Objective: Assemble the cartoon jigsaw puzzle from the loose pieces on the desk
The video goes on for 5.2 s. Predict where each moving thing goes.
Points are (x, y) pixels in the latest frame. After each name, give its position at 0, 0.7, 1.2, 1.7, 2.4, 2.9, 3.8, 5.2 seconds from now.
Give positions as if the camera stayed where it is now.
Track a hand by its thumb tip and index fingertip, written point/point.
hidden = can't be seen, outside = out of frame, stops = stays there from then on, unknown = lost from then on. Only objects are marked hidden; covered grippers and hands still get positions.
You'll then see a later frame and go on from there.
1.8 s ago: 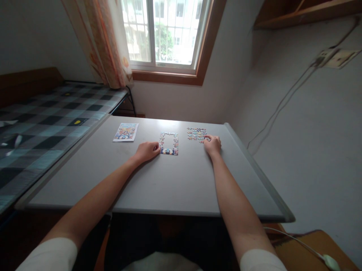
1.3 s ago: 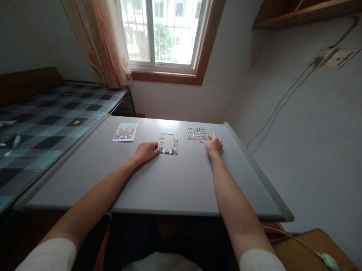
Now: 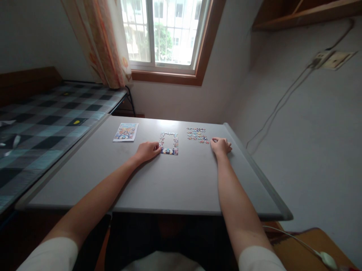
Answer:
small jigsaw puzzle piece: hidden (195, 133) (170, 141) (168, 146) stops
right hand: (213, 141)/(213, 140) (193, 132)/(194, 132) (171, 142)/(170, 143) (170, 145)/(168, 145) (170, 146)/(168, 147) (170, 146)/(168, 146) (179, 143)/(178, 140) (179, 143)/(177, 140)

